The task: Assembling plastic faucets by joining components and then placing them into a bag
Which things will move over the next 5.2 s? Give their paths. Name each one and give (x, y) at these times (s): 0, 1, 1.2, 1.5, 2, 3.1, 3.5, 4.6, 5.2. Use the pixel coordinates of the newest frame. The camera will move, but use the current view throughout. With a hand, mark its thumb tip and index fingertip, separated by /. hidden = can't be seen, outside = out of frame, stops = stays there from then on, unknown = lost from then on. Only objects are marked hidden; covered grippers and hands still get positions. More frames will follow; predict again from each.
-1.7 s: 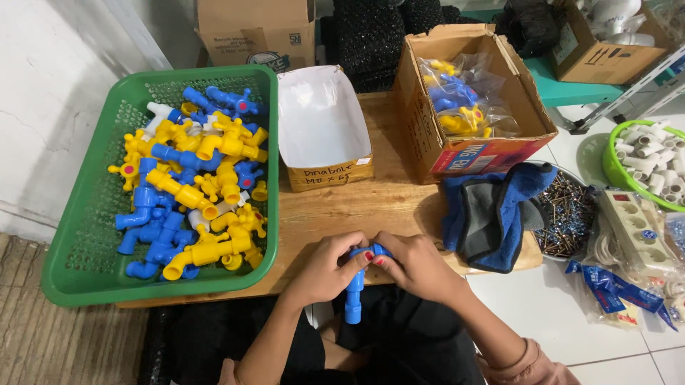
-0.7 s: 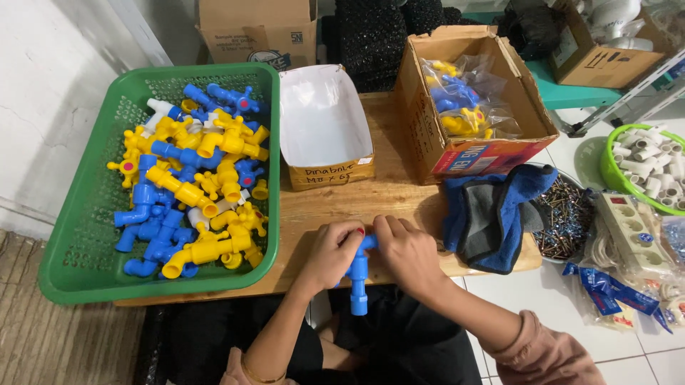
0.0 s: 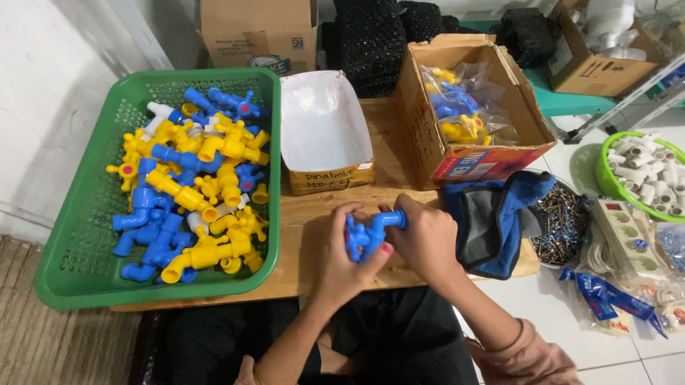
blue plastic faucet: (369, 232) (392, 262) (384, 261) (350, 235) (359, 241) (354, 241) (353, 232) (357, 234) (363, 282)
left hand: (393, 250)/(364, 211) (407, 272)/(396, 266) (400, 269)/(380, 259) (368, 229)/(352, 234) (365, 238)/(357, 246) (356, 243)/(347, 243) (354, 224)/(354, 225) (363, 233)/(362, 230) (376, 292)/(374, 283)
right hand: (387, 215)/(402, 217) (404, 272)/(408, 270) (400, 267)/(396, 246) (380, 228)/(379, 211) (379, 239)/(377, 225) (376, 249)/(375, 223) (369, 219)/(380, 212) (374, 233)/(370, 225) (372, 291)/(384, 289)

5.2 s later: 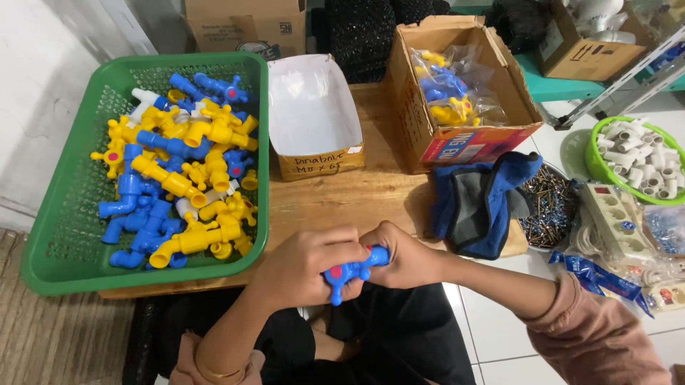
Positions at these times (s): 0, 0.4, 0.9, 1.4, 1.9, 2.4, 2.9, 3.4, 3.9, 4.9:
blue plastic faucet: (354, 266) (339, 230) (347, 214) stops
clear plastic bag: hidden hidden hidden hidden hidden hidden hidden hidden (309, 91) (309, 64)
left hand: (365, 273)/(362, 264) (351, 240)/(335, 188) (349, 227)/(329, 173) (335, 223)/(334, 177) (337, 221)/(337, 181) (338, 223)/(340, 185) (324, 169)/(330, 143) (315, 143)/(309, 118) (312, 132)/(311, 110) (314, 113)/(309, 86)
right hand: (363, 275)/(375, 273) (357, 245)/(356, 243) (363, 223)/(368, 219) (363, 220)/(372, 186) (383, 206)/(383, 184) (368, 216)/(365, 201) (369, 178)/(364, 164) (325, 134)/(323, 112) (321, 124)/(320, 110) (338, 98)/(332, 77)

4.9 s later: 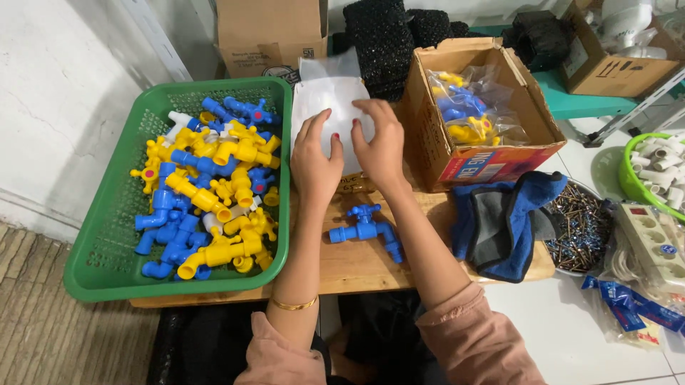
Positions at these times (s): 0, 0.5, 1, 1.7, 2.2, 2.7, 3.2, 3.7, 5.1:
clear plastic bag: (331, 91) (340, 120) (330, 130) (381, 114) (362, 104) (354, 73) (305, 100) (322, 83) (339, 92)
left hand: (334, 136)/(330, 111) (327, 126)/(300, 97) (331, 134)/(327, 125) (366, 141)/(357, 174) (333, 144)/(296, 83) (352, 103)/(361, 128) (311, 104)/(320, 77) (299, 110)/(314, 72) (343, 118)/(353, 86)
right hand: (357, 122)/(352, 102) (376, 116)/(363, 114) (335, 139)/(329, 130) (385, 115)/(397, 116) (366, 124)/(371, 136) (392, 110)/(384, 114) (351, 144)/(356, 149) (338, 165)/(324, 101) (340, 176)/(327, 114)

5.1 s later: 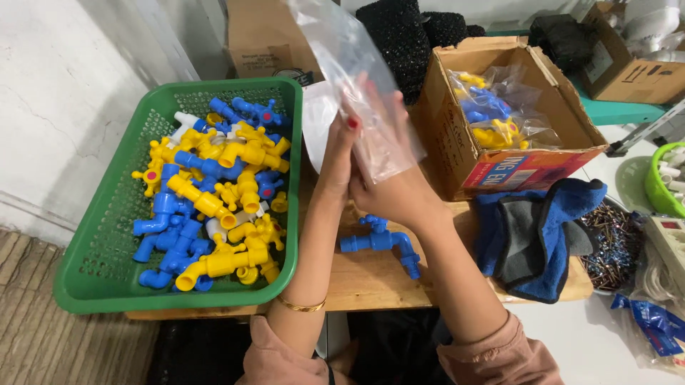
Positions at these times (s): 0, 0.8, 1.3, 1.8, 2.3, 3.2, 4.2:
blue plastic faucet: (380, 241) (380, 241) (379, 241) (410, 225) (396, 225) (413, 217) (399, 150)
clear plastic bag: (355, 86) (301, 101) (308, 107) (320, 107) (318, 104) (318, 105) (305, 107)
left hand: (360, 113)/(370, 82) (310, 105)/(302, 79) (322, 111)/(306, 78) (315, 111)/(323, 77) (316, 111)/(324, 74) (317, 114)/(321, 74) (317, 111)/(290, 73)
right hand: (353, 179)/(341, 109) (357, 173)/(334, 140) (379, 255)/(395, 211) (418, 238)/(419, 215) (387, 267)/(385, 228) (423, 235)/(435, 215) (398, 171)/(420, 171)

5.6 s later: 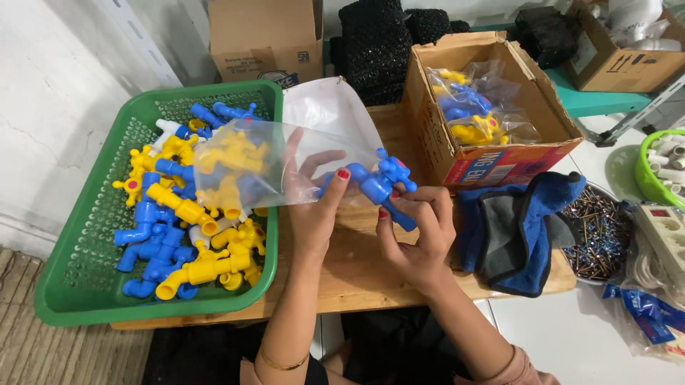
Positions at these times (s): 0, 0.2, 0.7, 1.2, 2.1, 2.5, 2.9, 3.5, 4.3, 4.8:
blue plastic faucet: (374, 185) (374, 188) (363, 194) (363, 198) (356, 191) (357, 188) (356, 192) (356, 193) (351, 188) (339, 181)
clear plastic bag: (278, 164) (275, 166) (282, 164) (272, 165) (273, 164) (282, 173) (281, 176) (275, 177) (288, 184) (300, 153)
left hand: (348, 172)/(298, 131) (342, 174)/(291, 133) (343, 181)/(303, 132) (337, 184)/(293, 132) (321, 183)/(290, 127) (355, 188)/(305, 133) (345, 188)/(304, 137) (341, 187)/(302, 138) (360, 199)/(335, 144) (364, 189)/(337, 139)
right hand: (385, 205)/(390, 200) (386, 209)/(392, 204) (378, 215)/(385, 214) (378, 217)/(384, 220) (367, 213)/(374, 204) (370, 211)/(378, 204) (372, 217)/(380, 210) (369, 215)/(380, 207) (366, 211)/(372, 212) (361, 224)/(359, 217)

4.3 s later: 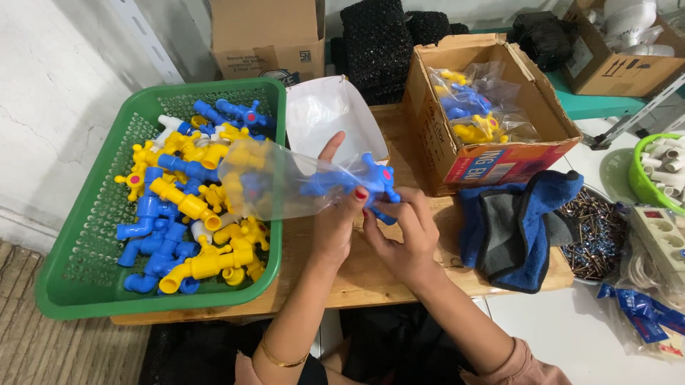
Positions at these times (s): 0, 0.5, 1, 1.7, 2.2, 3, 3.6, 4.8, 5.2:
blue plastic faucet: (356, 183) (345, 176) (355, 170) (382, 178) (379, 157) (366, 181) (359, 190) (380, 223) (399, 243)
clear plastic bag: (294, 179) (306, 149) (322, 128) (378, 163) (376, 149) (359, 186) (349, 191) (365, 233) (403, 213)
left hand: (367, 193)/(341, 140) (370, 184)/(342, 136) (384, 186)/(355, 144) (372, 162)/(375, 175) (359, 145)/(365, 174) (340, 185)/(366, 159) (351, 147)/(357, 132) (363, 181)/(366, 176) (390, 219)/(374, 185)
right hand: (371, 206)/(377, 207) (367, 218)/(365, 211) (386, 170)/(386, 162) (419, 164)/(399, 172) (403, 126)/(401, 126) (415, 171)/(411, 159) (401, 228)/(400, 208) (422, 195)/(414, 192) (420, 185)/(419, 183)

